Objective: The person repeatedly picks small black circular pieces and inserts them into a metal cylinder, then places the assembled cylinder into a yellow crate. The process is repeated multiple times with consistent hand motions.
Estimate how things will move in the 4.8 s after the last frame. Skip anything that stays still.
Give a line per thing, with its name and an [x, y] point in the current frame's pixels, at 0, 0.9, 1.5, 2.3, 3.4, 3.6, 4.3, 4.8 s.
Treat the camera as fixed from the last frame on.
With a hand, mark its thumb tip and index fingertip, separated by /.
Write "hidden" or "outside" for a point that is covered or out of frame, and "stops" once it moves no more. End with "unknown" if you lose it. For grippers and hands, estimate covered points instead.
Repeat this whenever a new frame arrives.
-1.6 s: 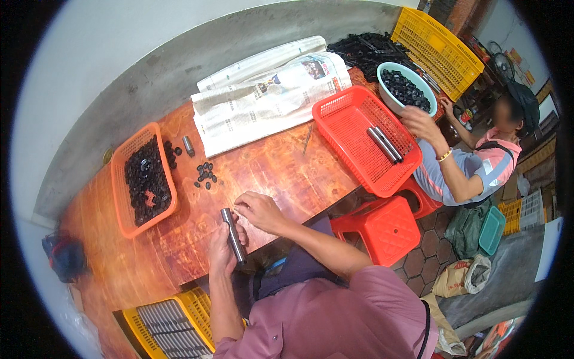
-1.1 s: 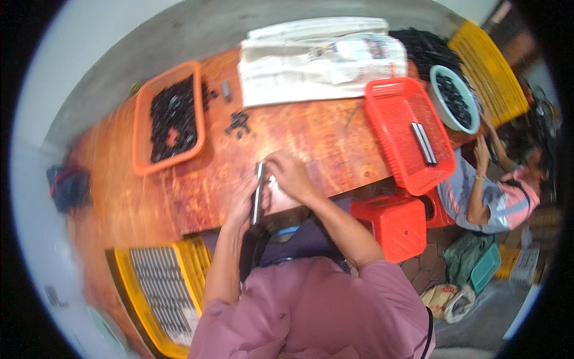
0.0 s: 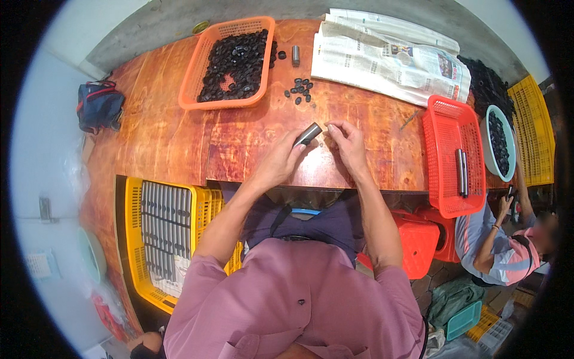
metal cylinder with black cap: [300, 142] [296, 143] [298, 143] [318, 137] [296, 148] [294, 144] [286, 157] [305, 166]
left hand: [304, 147]/[305, 133] [302, 149]/[306, 133] [303, 151]/[308, 135] [310, 146]/[309, 141] [306, 153]/[305, 141] [306, 149]/[304, 137] [290, 161]/[297, 152] [314, 177]/[313, 160]
right hand: [329, 128]/[326, 125] [322, 140]/[320, 135] [324, 144]/[326, 138] [321, 110]/[326, 112] [311, 116]/[320, 116] [310, 113]/[318, 113] [325, 108]/[322, 113] [310, 358]/[312, 353]

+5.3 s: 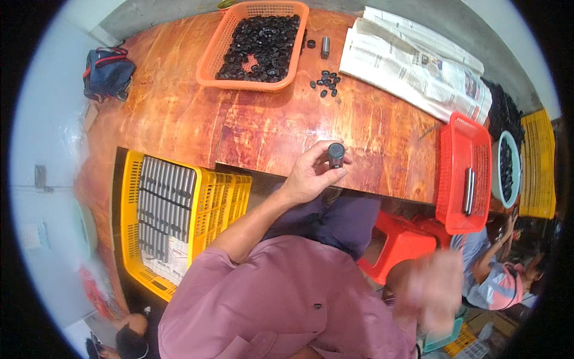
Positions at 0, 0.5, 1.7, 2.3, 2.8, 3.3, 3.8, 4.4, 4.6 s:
metal cylinder with black cap: [335, 158] [338, 172] [278, 187] [174, 253] [179, 244] [179, 243] [170, 246] hidden hidden
left hand: [341, 171]/[342, 149] [362, 173]/[361, 160] [254, 207]/[249, 191] [168, 265]/[169, 263] [175, 255]/[173, 256] [174, 255]/[172, 256] [158, 246]/[151, 247] [276, 143]/[270, 124] [272, 138]/[267, 124]
right hand: [387, 297]/[402, 291] [334, 176]/[336, 161] [278, 203]/[280, 190] [300, 185]/[291, 162] [299, 191]/[291, 177] [300, 192]/[293, 179] [306, 197]/[299, 184] [363, 190]/[364, 181] [456, 177]/[458, 173]

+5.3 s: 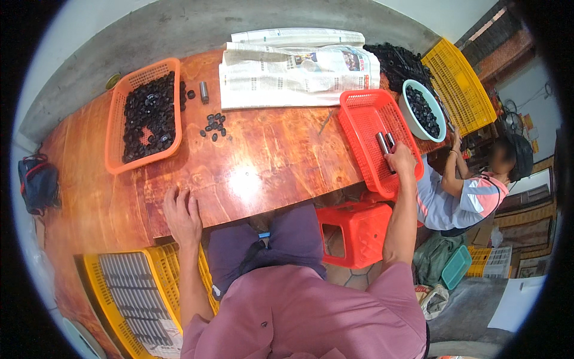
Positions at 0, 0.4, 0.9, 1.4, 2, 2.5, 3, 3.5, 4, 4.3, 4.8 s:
metal cylinder with black cap: [395, 149] [396, 147] [245, 176] [234, 179] [227, 177] [228, 178] [224, 179] [228, 177] stops
small black oval piece: hidden hidden hidden hidden hidden hidden hidden [241, 155] [241, 157] [238, 155] [224, 168]
small bunch of black oval pieces: [214, 126] [214, 126] [214, 126] [214, 126] [211, 118] [226, 122] [241, 127] [239, 133] stops
left hand: [192, 199]/[185, 191] [193, 199]/[186, 191] [234, 172]/[237, 160] [227, 175]/[228, 162] [221, 171]/[224, 159] [221, 172]/[225, 159] [218, 172]/[220, 161] [220, 172]/[222, 158] [221, 172]/[224, 160] [222, 173]/[226, 160] [226, 174]/[227, 156]
right hand: [387, 155]/[395, 151] [385, 154]/[393, 153] [250, 184]/[244, 178] [236, 185]/[233, 182] [209, 133]/[205, 120] [225, 138]/[221, 131] [229, 146]/[227, 146] [245, 156]/[245, 146] [244, 159]/[245, 151] [241, 160]/[240, 150] [230, 170]/[226, 162]

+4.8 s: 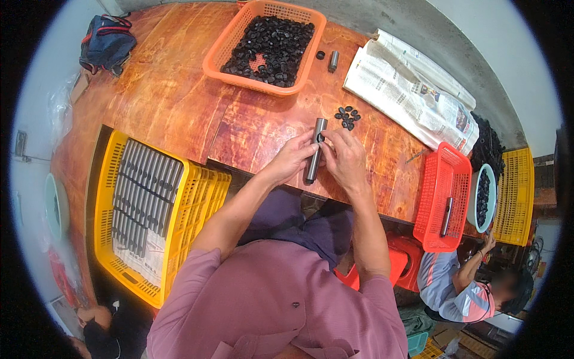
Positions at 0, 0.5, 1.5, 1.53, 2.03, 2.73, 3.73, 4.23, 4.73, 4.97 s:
metal cylinder with black cap: [316, 151] [309, 154] [314, 170] [314, 170] [317, 164] [327, 181] [328, 197] [329, 196] [321, 182] [316, 171]
left hand: [318, 144]/[325, 129] [313, 136]/[321, 140] [322, 152]/[329, 164] [323, 153]/[329, 164] [318, 161]/[326, 164] [319, 194]/[321, 161] [316, 209]/[329, 192] [321, 208]/[329, 197] [320, 194]/[331, 177] [320, 170]/[327, 165]
right hand: [325, 144]/[326, 134] [324, 143]/[325, 130] [333, 146]/[332, 134] [333, 146]/[333, 134] [331, 152]/[335, 140] [346, 177]/[333, 161] [347, 197]/[327, 181] [346, 196]/[325, 181] [330, 190]/[331, 157] [339, 174]/[339, 159]

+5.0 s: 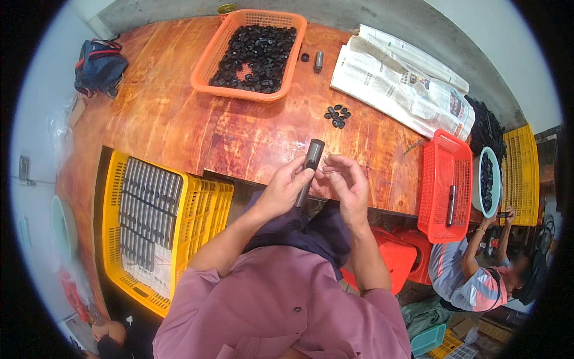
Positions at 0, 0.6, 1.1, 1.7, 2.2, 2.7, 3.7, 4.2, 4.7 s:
metal cylinder with black cap: [309, 172] [308, 157] [305, 160] [304, 165] [309, 164] [314, 179] [310, 175] [305, 163] [304, 167]
left hand: [312, 171]/[320, 166] [310, 164]/[317, 149] [308, 167]/[319, 152] [307, 173]/[315, 159] [314, 169]/[316, 157] [317, 177]/[322, 181] [315, 181]/[316, 174] [309, 170]/[313, 155] [308, 175]/[313, 161]
right hand: [331, 173]/[331, 158] [335, 151]/[332, 150] [333, 162]/[332, 155] [332, 171]/[333, 163] [331, 164]/[333, 149] [324, 174]/[326, 159] [332, 169]/[330, 158] [330, 164]/[329, 156] [328, 173]/[331, 166]

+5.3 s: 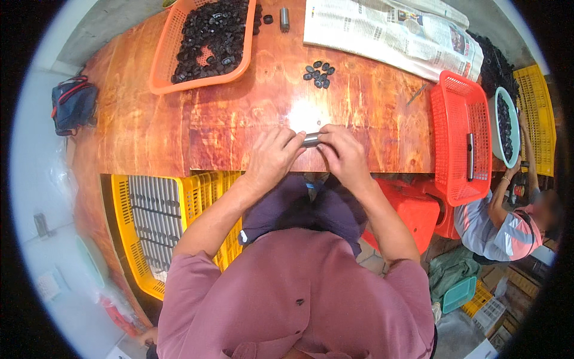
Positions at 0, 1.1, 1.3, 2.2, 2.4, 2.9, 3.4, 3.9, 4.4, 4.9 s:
metal cylinder with black cap: [294, 143] [292, 131] [289, 139] [318, 168] [313, 164] [308, 173] [321, 162] [330, 178] [329, 170] [327, 169]
left hand: [300, 151]/[303, 134] [299, 139]/[299, 122] [284, 136]/[295, 120] [345, 169]/[342, 160] [341, 156]/[336, 167] [331, 168]/[316, 189] [319, 165]/[318, 134] [334, 195]/[336, 176] [331, 188]/[338, 161] [324, 184]/[329, 161]
right hand: [321, 143]/[324, 136] [322, 95]/[320, 100] [328, 92]/[321, 100] [312, 175]/[316, 157] [307, 172]/[314, 163] [292, 206]/[296, 199] [299, 178]/[307, 179] [303, 197]/[312, 192] [306, 194]/[310, 182] [312, 187]/[308, 170]

